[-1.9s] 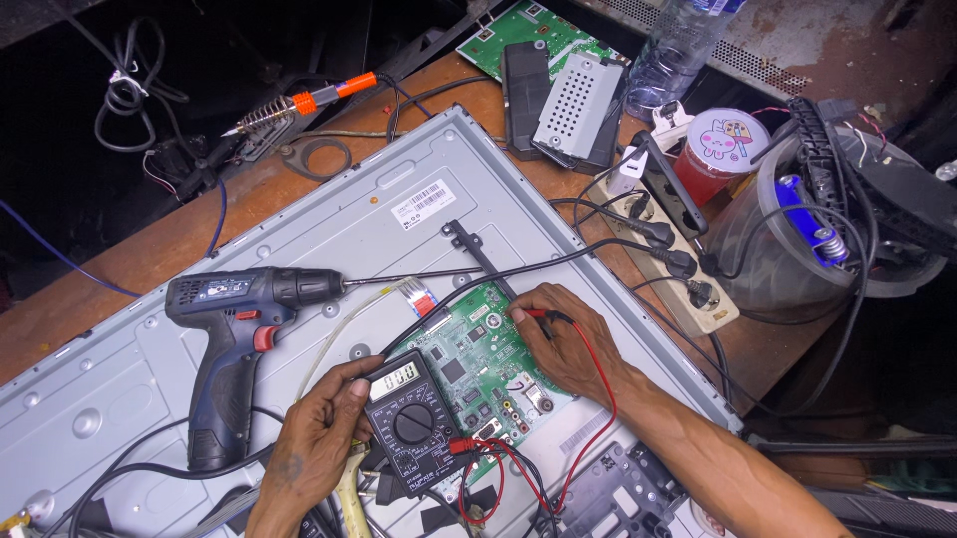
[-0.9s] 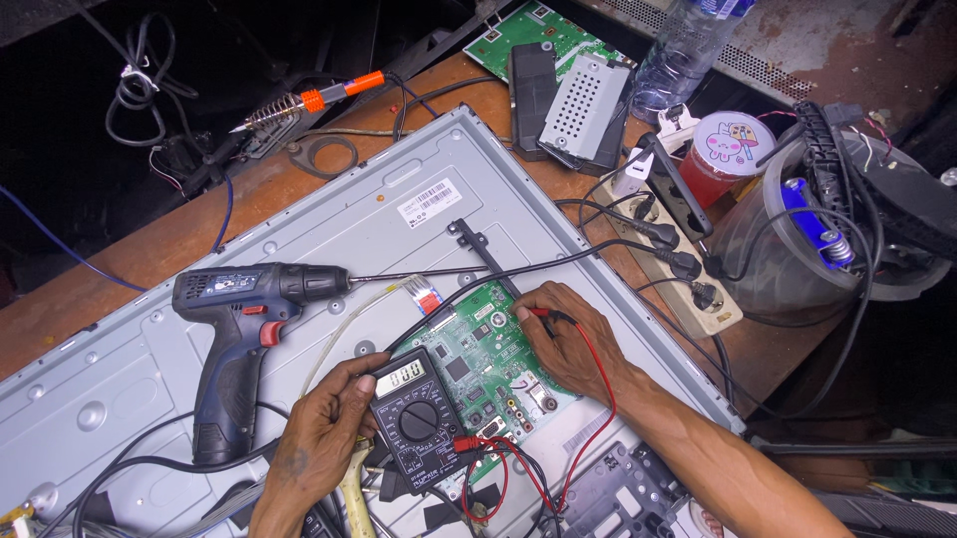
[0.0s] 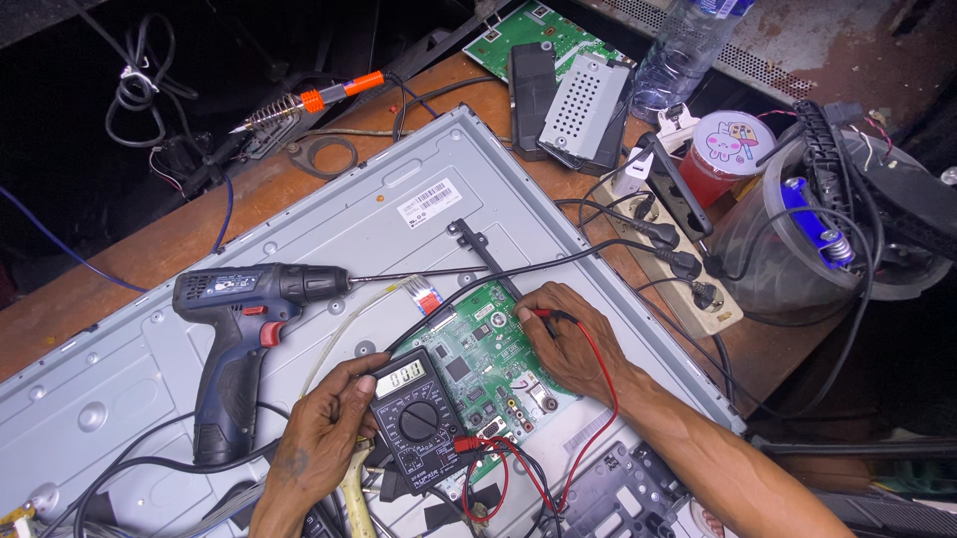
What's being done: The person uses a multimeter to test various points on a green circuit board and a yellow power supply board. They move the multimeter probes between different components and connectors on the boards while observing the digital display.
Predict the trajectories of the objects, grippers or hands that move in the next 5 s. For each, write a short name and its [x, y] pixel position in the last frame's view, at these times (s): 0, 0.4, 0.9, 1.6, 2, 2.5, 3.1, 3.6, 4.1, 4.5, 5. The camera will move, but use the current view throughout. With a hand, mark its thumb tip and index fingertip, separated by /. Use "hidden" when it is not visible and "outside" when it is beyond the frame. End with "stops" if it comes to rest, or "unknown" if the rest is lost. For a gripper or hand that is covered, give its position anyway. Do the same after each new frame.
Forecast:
black digital multimeter: [419, 420] [419, 419] [418, 419] [420, 418] [418, 421] [418, 420] [418, 419] [454, 414] [466, 404] stops
red multimeter test probe: [544, 314] [543, 313] [550, 318] [553, 311] [530, 316] [527, 315] [518, 301] [527, 299] [526, 303] [523, 300] [520, 298]
left hand: [367, 381]/[389, 361] [368, 380]/[390, 361] [368, 380]/[390, 361] [371, 381]/[391, 362] [371, 381]/[392, 363] [368, 381]/[391, 364] [368, 381]/[391, 363] [405, 369]/[425, 350] [423, 351]/[445, 342] [431, 353]/[451, 347] [432, 353]/[452, 346]
right hand: [526, 309]/[517, 315] [526, 310]/[518, 316] [530, 311]/[525, 324] [544, 317]/[529, 327] [520, 328]/[507, 312] [517, 332]/[515, 307] [515, 333]/[513, 309] [531, 328]/[530, 306] stops

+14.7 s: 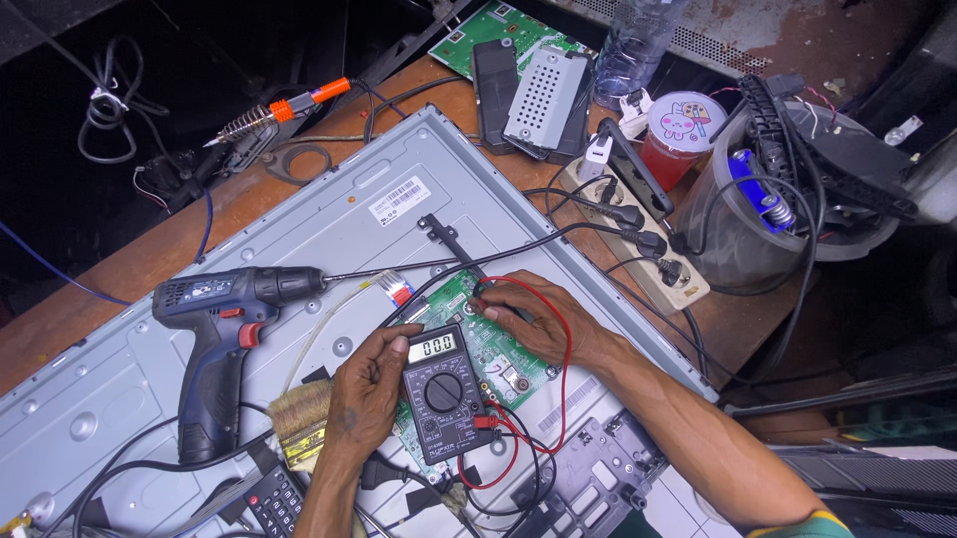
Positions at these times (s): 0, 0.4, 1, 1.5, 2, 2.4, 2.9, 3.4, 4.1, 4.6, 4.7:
black digital multimeter: [443, 392] [442, 392] [398, 428] outside outside outside [272, 516] [283, 524] [299, 530] [360, 484] [367, 471]
red multimeter test probe: [478, 288] [478, 289] [514, 349] [510, 504] outside outside [497, 463] [506, 438] [500, 400] [504, 412] [505, 411]
left hand: [403, 341]/[423, 335] [401, 341]/[423, 334] [326, 381]/[357, 358] outside/[279, 493] outside/[255, 502] outside/[293, 502] [247, 522]/[247, 481] [255, 520]/[242, 473] [277, 527]/[250, 491] [347, 485]/[324, 450] [356, 468]/[342, 433]
right hand: [490, 313]/[476, 301] [489, 314]/[477, 301] [485, 360]/[481, 354] [480, 510]/[454, 494] outside outside [491, 500]/[463, 445] [501, 484]/[476, 432] [495, 419]/[469, 385] [483, 418]/[462, 393] [478, 417]/[459, 394]

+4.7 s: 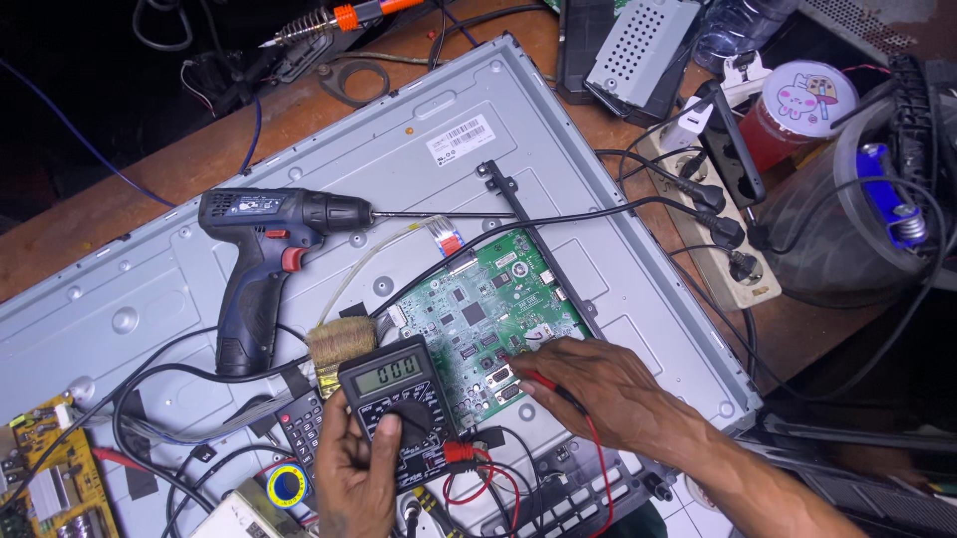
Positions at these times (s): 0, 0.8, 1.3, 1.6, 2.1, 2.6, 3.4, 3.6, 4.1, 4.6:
black digital multimeter: [402, 418] [404, 423] [214, 471] [212, 486] [284, 487] [340, 495] [348, 471] [342, 474] outside outside
red multimeter test probe: [555, 387] [541, 360] [532, 338] [526, 352] [513, 434] [492, 521] [551, 397] [544, 388] [527, 474] outside
left hand: [392, 415]/[380, 377] [388, 422]/[373, 379] [172, 488]/[186, 425] [184, 495]/[183, 438] [256, 497]/[260, 444] [326, 505]/[318, 440] [359, 493]/[306, 456] [351, 494]/[304, 464] outside/[155, 515] outside
right hand: [525, 389]/[509, 362] [517, 363]/[498, 337] [516, 359]/[501, 313] [511, 372]/[496, 328] [502, 462]/[485, 409] [478, 537]/[454, 495] [558, 430]/[522, 389] [537, 412]/[512, 375] [523, 528]/[477, 506] outside

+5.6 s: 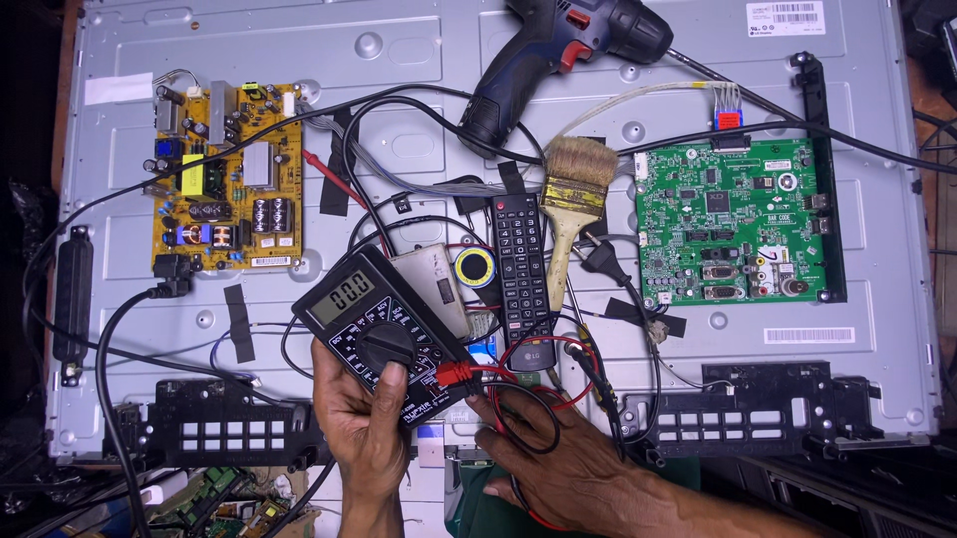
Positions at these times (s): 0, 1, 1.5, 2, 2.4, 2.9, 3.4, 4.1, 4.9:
black digital multimeter: [381, 335] [427, 322] [421, 326] [410, 329] [397, 326] [383, 326] [387, 323] [370, 327] [345, 328]
red multimeter test probe: [507, 456] [502, 417] [507, 413] [508, 412] [504, 409] [500, 409] [502, 407] [501, 410] [478, 410]
left hand: [395, 365]/[348, 302] [432, 344]/[399, 290] [428, 349]/[394, 292] [414, 351]/[379, 293] [402, 349]/[367, 290] [391, 346]/[355, 291] [394, 349]/[359, 290] [373, 353]/[338, 295] [351, 354]/[309, 296]
right hand: [488, 484]/[484, 438] [503, 449]/[492, 434] [508, 469]/[491, 427] [508, 472]/[491, 426] [510, 472]/[490, 426] [507, 476]/[483, 425] [509, 478]/[482, 422] [505, 476]/[480, 425] [479, 471]/[463, 425]

